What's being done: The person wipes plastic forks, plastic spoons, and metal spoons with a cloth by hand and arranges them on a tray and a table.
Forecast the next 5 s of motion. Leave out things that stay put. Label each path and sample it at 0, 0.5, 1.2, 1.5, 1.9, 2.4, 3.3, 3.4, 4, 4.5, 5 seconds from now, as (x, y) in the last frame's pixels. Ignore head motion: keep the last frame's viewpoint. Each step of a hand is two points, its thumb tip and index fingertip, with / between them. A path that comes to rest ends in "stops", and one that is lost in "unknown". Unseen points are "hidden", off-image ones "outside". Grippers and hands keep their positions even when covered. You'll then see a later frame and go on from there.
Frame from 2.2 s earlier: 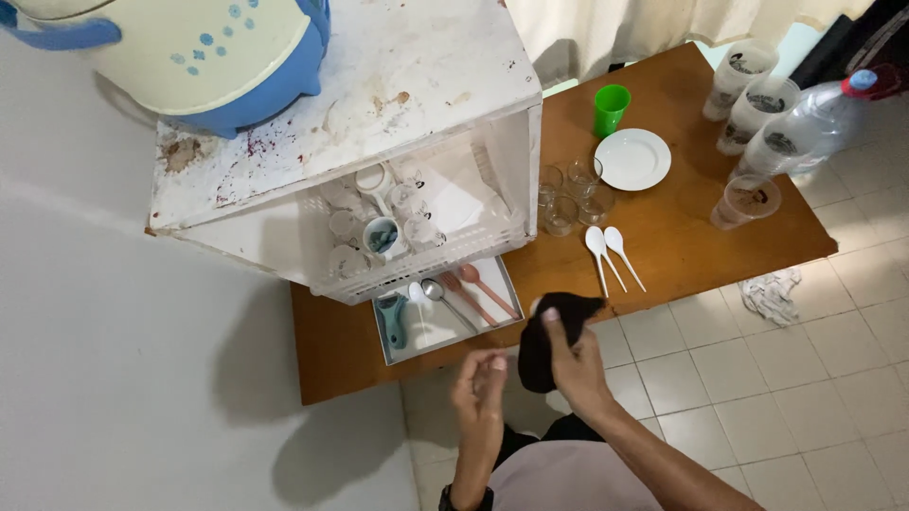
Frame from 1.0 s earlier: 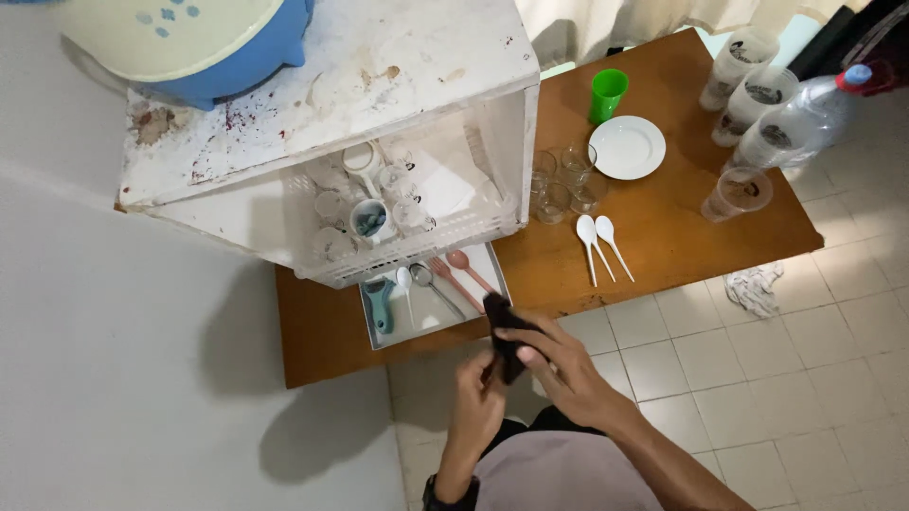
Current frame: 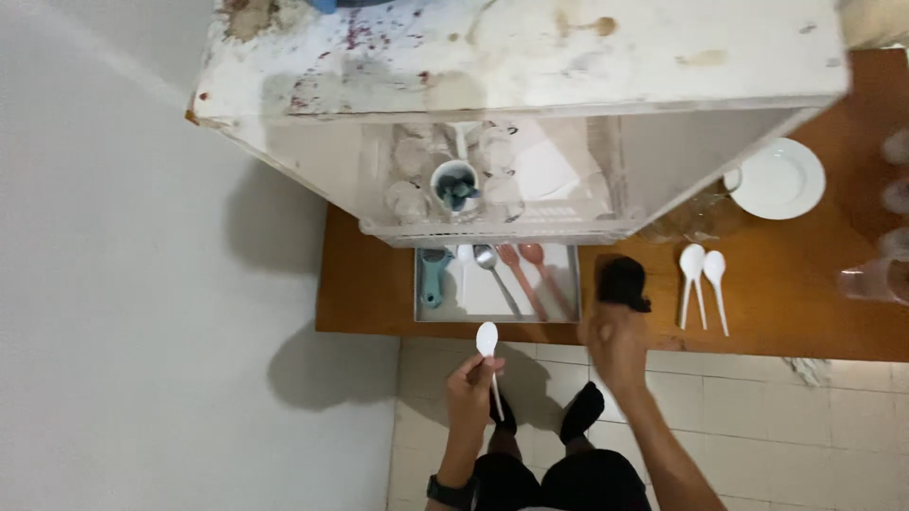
black cloth: (622, 282) (622, 282) (622, 282) (622, 282) (622, 282) (622, 282) (622, 282) (622, 282) (622, 283) (593, 362) (657, 387)
white plastic spoon: (491, 363) (473, 320) (477, 273) (476, 272) (475, 276) (467, 282) stops
white plastic spoon: (717, 287) (717, 287) (717, 287) (717, 287) (717, 287) (717, 287) (730, 286) (734, 285) (571, 335) (567, 355) (561, 364)
left hand: (489, 360)/(493, 356) (474, 320)/(479, 319) (428, 340)/(427, 324) (428, 341)/(427, 326) (429, 344)/(428, 331) (494, 352)/(495, 336) (689, 353)/(682, 348) (681, 341)/(668, 337) (584, 333)/(588, 324) (598, 363)/(594, 348) (588, 383)/(590, 381)
right hand: (591, 317)/(592, 314) (476, 342)/(480, 336) (471, 286)/(478, 291) (469, 287)/(477, 293) (467, 289)/(476, 294) (551, 326)/(555, 323) (741, 298)/(746, 301) (746, 301)/(751, 303) (613, 314)/(621, 281) (617, 381)/(617, 366) (683, 380)/(680, 354)

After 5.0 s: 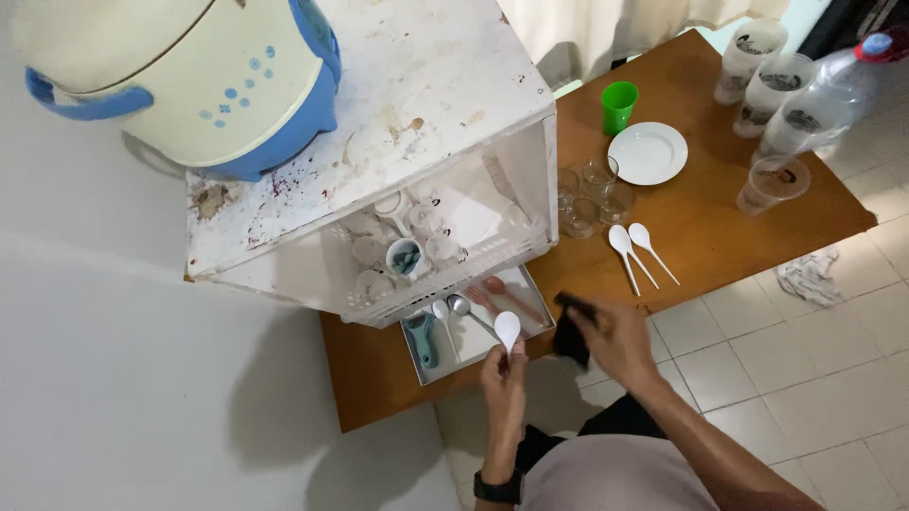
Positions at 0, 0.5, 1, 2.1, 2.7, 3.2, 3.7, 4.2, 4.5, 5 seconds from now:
black cloth: (572, 331) (541, 352) (541, 372) (553, 368) (540, 403) (595, 299) (557, 385) (562, 362) (568, 338) (559, 343)
white plastic spoon: (507, 345) (518, 363) (531, 385) (542, 343) (524, 358) (534, 367) (542, 392) (540, 370) (552, 352) (551, 318)
left hand: (518, 346)/(525, 346) (529, 373)/(533, 385) (537, 385)/(537, 380) (525, 373)/(516, 354) (514, 360)/(524, 361) (526, 368)/(535, 371) (542, 391)/(536, 388) (534, 370)/(534, 372) (554, 365)/(556, 358) (555, 368)/(560, 364)
right hand: (574, 315)/(570, 299) (545, 352)/(546, 342) (569, 387)/(551, 374) (552, 352)/(547, 352) (539, 397)/(538, 389) (596, 328)/(594, 281) (560, 388)/(556, 378) (546, 348)/(557, 352) (562, 325)/(548, 332) (552, 348)/(541, 343)

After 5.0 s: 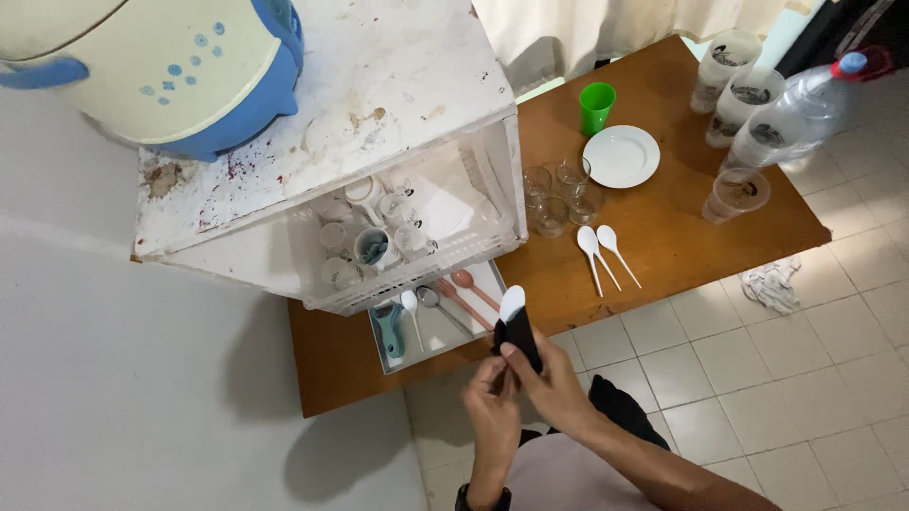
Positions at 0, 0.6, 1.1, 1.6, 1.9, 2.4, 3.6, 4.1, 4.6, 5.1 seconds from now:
black cloth: (516, 341) (502, 377) (512, 315) (515, 307) (510, 272) (524, 274) stops
white plastic spoon: (511, 315) (485, 346) (499, 347) (474, 373) (453, 372) (425, 348) (418, 303) (404, 317) stops
white plastic spoon: (615, 253) (615, 253) (615, 253) (615, 253) (615, 253) (615, 253) (615, 253) (615, 253) (615, 253) (597, 248)
left hand: (512, 366)/(518, 362) (473, 343)/(486, 349) (491, 349)/(498, 347) (471, 371)/(469, 371) (448, 373)/(451, 369) (418, 345)/(425, 349) (382, 386)/(386, 384) (416, 373)/(418, 367) (513, 344)/(513, 342) (567, 326)/(567, 325)
right hand: (506, 346)/(497, 340) (495, 381)/(492, 376) (527, 336)/(519, 301) (525, 312)/(511, 300) (513, 293)/(505, 272) (431, 370)/(435, 363) (415, 315)/(426, 318) (454, 328)/(458, 327) (601, 265)/(606, 257) (603, 256)/(608, 256)

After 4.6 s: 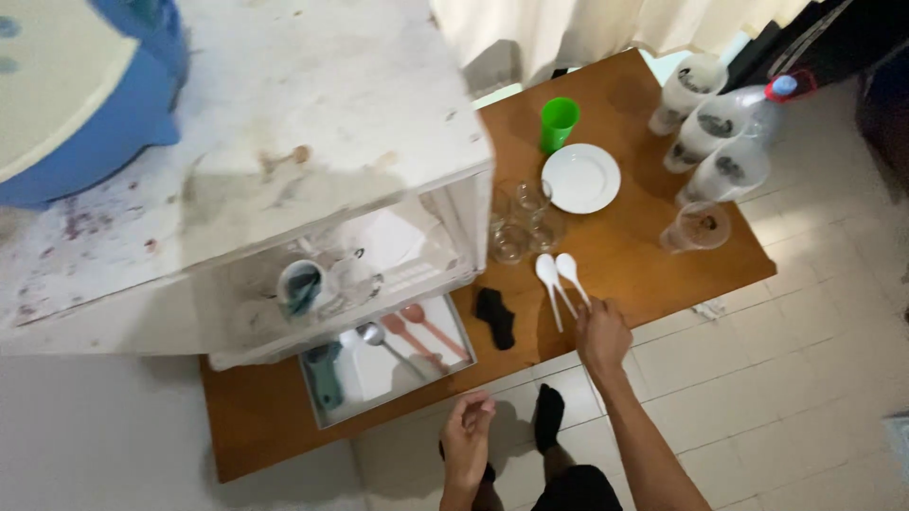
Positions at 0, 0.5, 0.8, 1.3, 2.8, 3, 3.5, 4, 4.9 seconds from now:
black cloth: (494, 317) (494, 317) (494, 317) (494, 317) (464, 480) (475, 436) (455, 462) (485, 481) outside
white plastic spoon: (574, 280) (575, 280) (578, 280) (542, 324) (411, 465) (405, 451) (433, 470) (465, 491) outside
left hand: (488, 403)/(488, 399) (550, 382)/(549, 378) (547, 381)/(547, 376) (518, 358)/(512, 350) (425, 469)/(420, 462) (420, 456)/(419, 445) (447, 481)/(460, 485) (461, 509)/(464, 499) outside
right hand: (583, 307)/(587, 297) (582, 293)/(587, 292) (579, 289)/(586, 285) (548, 330)/(550, 328) (454, 483)/(455, 460) (477, 438)/(477, 420) (471, 473)/(469, 448) (479, 472)/(474, 453) outside/(462, 492)

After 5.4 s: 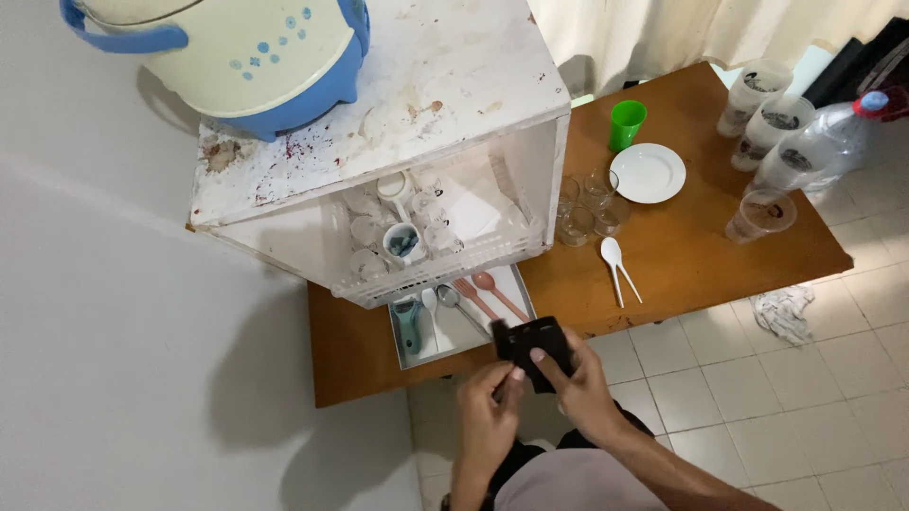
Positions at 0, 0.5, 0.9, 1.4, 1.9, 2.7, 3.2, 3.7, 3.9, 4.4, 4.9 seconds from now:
black cloth: (534, 352) (538, 359) (547, 360) (540, 372) (518, 407) (551, 387) (571, 350) (566, 350) (564, 345) (543, 358) (539, 391)
white plastic spoon: (516, 375) (523, 381) (533, 362) (520, 347) (490, 352) (529, 389) (552, 372) (559, 370) (560, 362) (555, 333) (529, 351)
left hand: (520, 369)/(518, 367) (510, 395)/(517, 388) (534, 371)/(534, 382) (515, 353)/(513, 349) (483, 349)/(505, 353) (531, 390)/(526, 390) (553, 380)/(560, 380) (552, 385)/(556, 390) (555, 376)/(559, 376) (559, 380)/(569, 390) (518, 345)/(532, 346)
right hand: (538, 354)/(532, 343) (558, 371)/(539, 353) (547, 353)/(532, 360) (535, 364)/(520, 354) (524, 412)/(516, 402) (543, 390)/(532, 371) (559, 338)/(559, 343) (567, 344)/(563, 341) (567, 336)/(562, 346) (554, 353)/(547, 358) (531, 390)/(525, 383)

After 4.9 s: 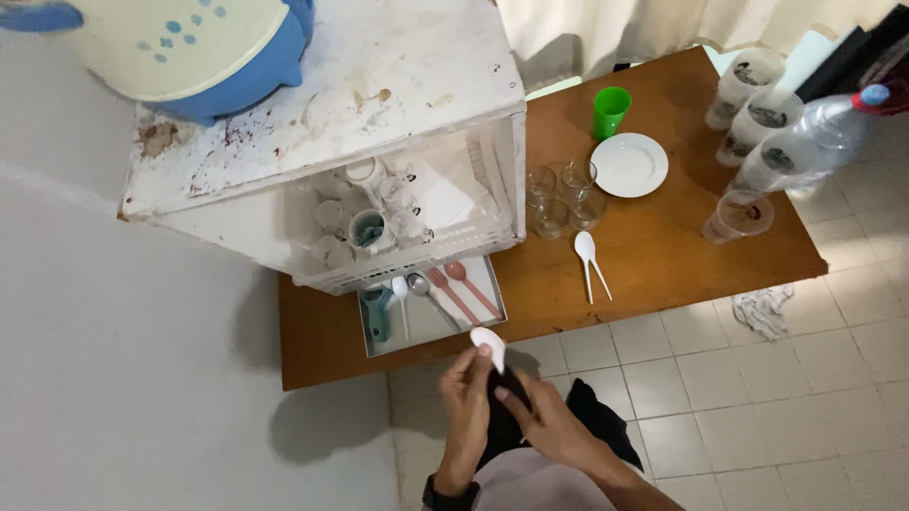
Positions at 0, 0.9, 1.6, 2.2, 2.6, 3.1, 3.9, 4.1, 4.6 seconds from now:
black cloth: (506, 396) (544, 306) (542, 278) stops
white plastic spoon: (494, 358) (481, 372) (421, 333) (411, 302) (411, 298) (405, 298) stops
left hand: (485, 349)/(501, 350) (484, 369)/(492, 375) (426, 334)/(438, 338) (390, 362)/(392, 359) (381, 371)/(386, 365) (385, 372)/(390, 367) (517, 335)/(518, 332) (549, 332)/(550, 329) (551, 313)/(550, 312)
right hand: (497, 396)/(492, 387) (546, 301)/(550, 296) (437, 357)/(443, 354) (417, 316)/(424, 321) (411, 312)/(421, 318) (408, 316)/(420, 313) (586, 278)/(595, 283) stops

